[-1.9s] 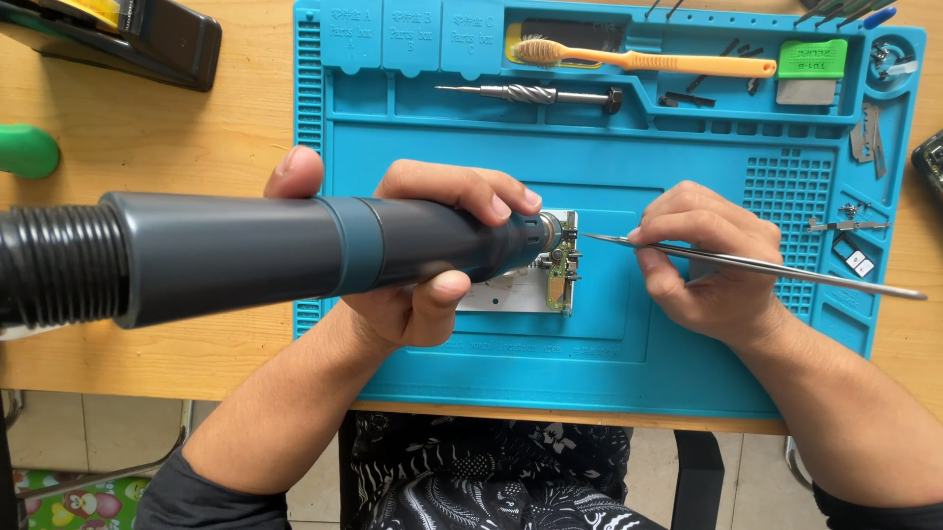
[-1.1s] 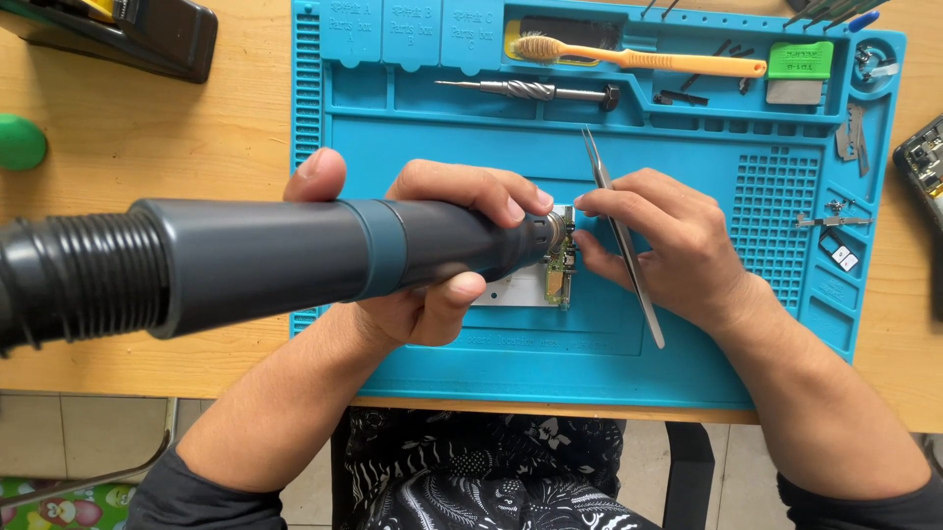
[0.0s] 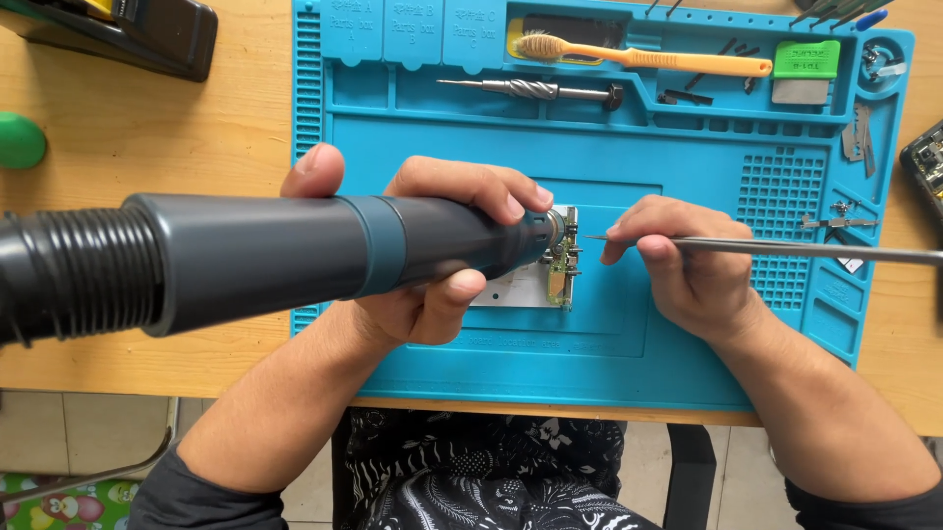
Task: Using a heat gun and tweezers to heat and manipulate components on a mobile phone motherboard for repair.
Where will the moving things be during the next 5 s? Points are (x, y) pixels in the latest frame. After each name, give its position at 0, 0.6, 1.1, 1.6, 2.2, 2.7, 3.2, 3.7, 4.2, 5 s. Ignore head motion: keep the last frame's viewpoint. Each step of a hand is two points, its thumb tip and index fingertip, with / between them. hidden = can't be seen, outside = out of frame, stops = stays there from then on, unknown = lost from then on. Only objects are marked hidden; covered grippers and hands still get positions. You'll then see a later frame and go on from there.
metal tweezers: (759, 247) (726, 254) (754, 250) (733, 250) (721, 272) (737, 281) (675, 293) (672, 268) (661, 249) (703, 255)
left hand: (471, 276)/(487, 197) (477, 272)/(494, 203) (473, 275)/(492, 198) (478, 277)/(480, 190) (475, 276)/(440, 174) (477, 279)/(465, 185) (475, 279)/(476, 193) (473, 282)/(446, 188) (475, 281)/(461, 189) (463, 277)/(360, 162)
right hand: (647, 239)/(613, 234) (622, 242)/(595, 236) (647, 237)/(612, 235) (629, 240)/(599, 236) (628, 248)/(599, 244) (634, 252)/(604, 243) (625, 259)/(587, 224) (624, 236)/(597, 213) (615, 241)/(596, 199) (688, 235)/(641, 192)

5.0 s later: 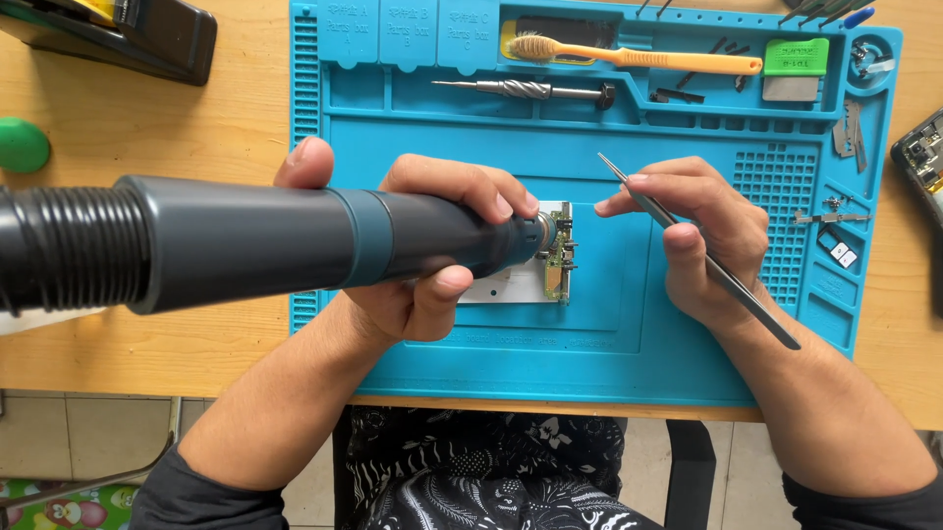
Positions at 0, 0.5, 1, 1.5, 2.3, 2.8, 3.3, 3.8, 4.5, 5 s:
dark gray heat gun: (333, 238) (354, 234) (368, 240) (368, 233) (367, 232) (361, 231) (359, 230) (364, 232) stops
metal tweezers: (695, 250) (685, 248) (672, 241) stops
left hand: (457, 272)/(355, 159) (456, 265)/(336, 152) (457, 266)/(344, 164) (460, 265)/(350, 154) (457, 269)/(351, 151) (454, 269)/(350, 154) (453, 271)/(342, 154) (455, 270)/(345, 153) (460, 268)/(349, 154) (464, 264)/(362, 157)
right hand: (680, 231)/(634, 190) (657, 229)/(647, 195) (614, 226)/(620, 193) (623, 218)/(641, 189) stops

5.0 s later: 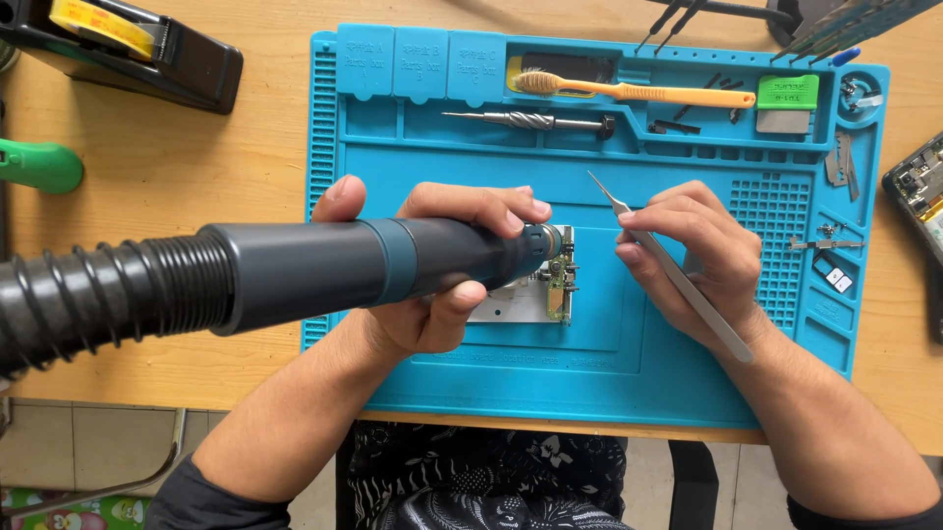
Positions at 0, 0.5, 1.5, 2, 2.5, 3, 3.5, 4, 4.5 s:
right hand: (621, 242)/(626, 226) (621, 243)/(625, 226) (620, 243)/(625, 227) (619, 243)/(624, 225) (650, 253)/(627, 221) (659, 254)/(623, 222) stops

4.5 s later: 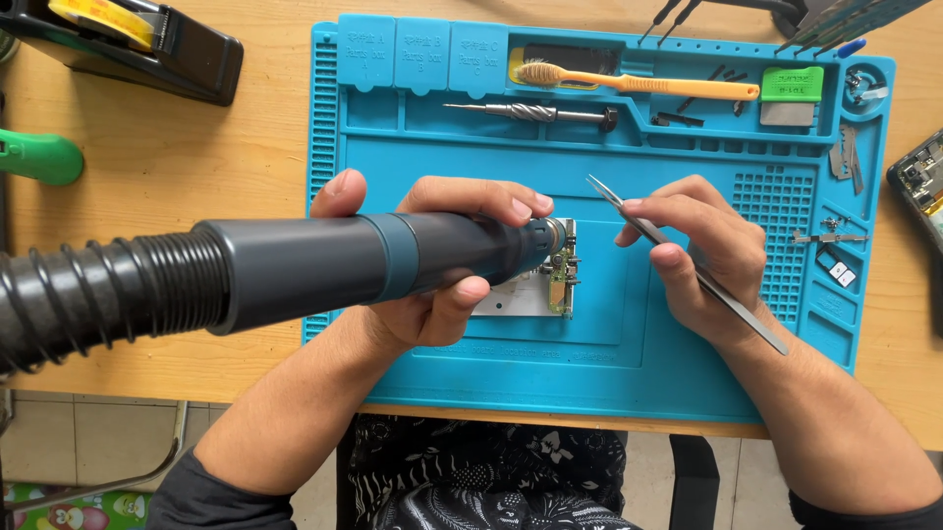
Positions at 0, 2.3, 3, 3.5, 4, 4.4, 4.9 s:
dark gray heat gun: (379, 258) (382, 239) (382, 238) (371, 248) (361, 246) (373, 255) (367, 260)
metal tweezers: (685, 264) hidden (750, 173) (732, 183) (729, 193) (724, 197) (720, 197)
left hand: (470, 280)/(371, 184) (464, 267)/(356, 162) (459, 271)/(349, 161) (466, 261)/(386, 136) (459, 255)/(416, 143) (480, 273)/(462, 173) (465, 276)/(478, 188)
right hand: (660, 250)/(626, 213) outside (707, 165)/(661, 133) (665, 169)/(645, 129) (663, 180)/(654, 146) (652, 179)/(643, 153) (652, 180)/(639, 155)

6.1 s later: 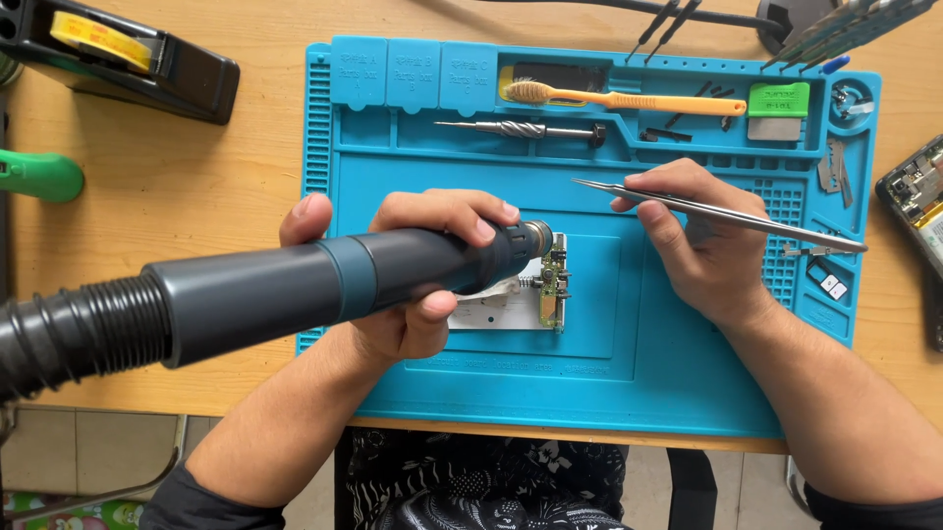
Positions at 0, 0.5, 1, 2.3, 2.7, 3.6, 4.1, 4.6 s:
left hand: (445, 307)/(471, 230) (448, 307)/(379, 224) (443, 298)/(379, 215) (449, 305)/(380, 223) (444, 298)/(392, 215) (443, 300)/(374, 221) (454, 301)/(450, 229) (451, 314)/(438, 235)

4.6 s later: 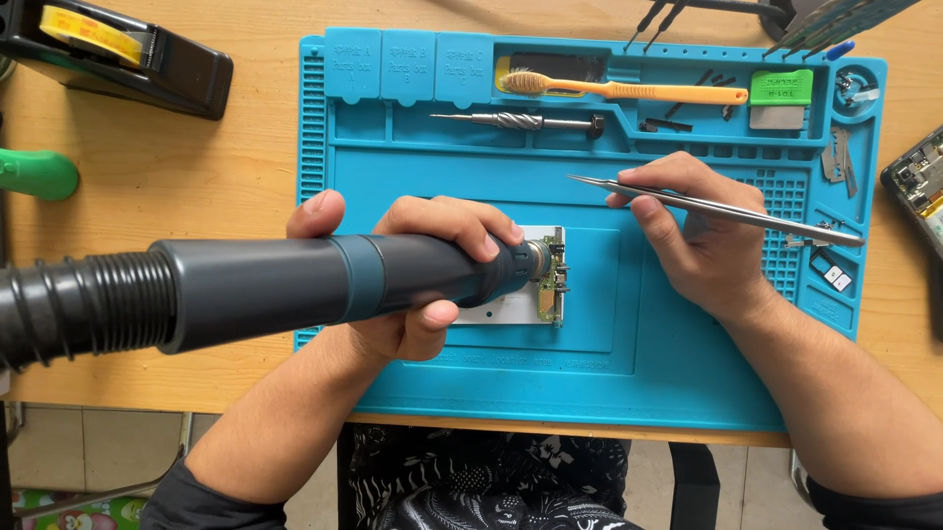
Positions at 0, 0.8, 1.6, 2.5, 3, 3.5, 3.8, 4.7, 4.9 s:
dark gray heat gun: (343, 280) (339, 284) (337, 293) (342, 289) (352, 290) (341, 299) (347, 301) (344, 284) (339, 294)
metal tweezers: (712, 208) (709, 209) (709, 210) (709, 210) (711, 211) (711, 211) (710, 210) (707, 229) (708, 238)
left hand: (445, 310)/(432, 231) (445, 305)/(392, 226) (447, 321)/(458, 242) (451, 305)/(457, 228) (456, 319)/(463, 244) (450, 322)/(397, 237) (451, 320)/(364, 243) (449, 305)/(440, 225) (448, 312)/(423, 230)
right hand: (635, 199)/(624, 179) (635, 200)/(623, 181) (632, 201)/(622, 180) (632, 201)/(622, 179) (633, 201)/(622, 179) (631, 201)/(621, 180) (632, 201)/(622, 180) (627, 224)/(613, 214) (623, 237)/(610, 233)

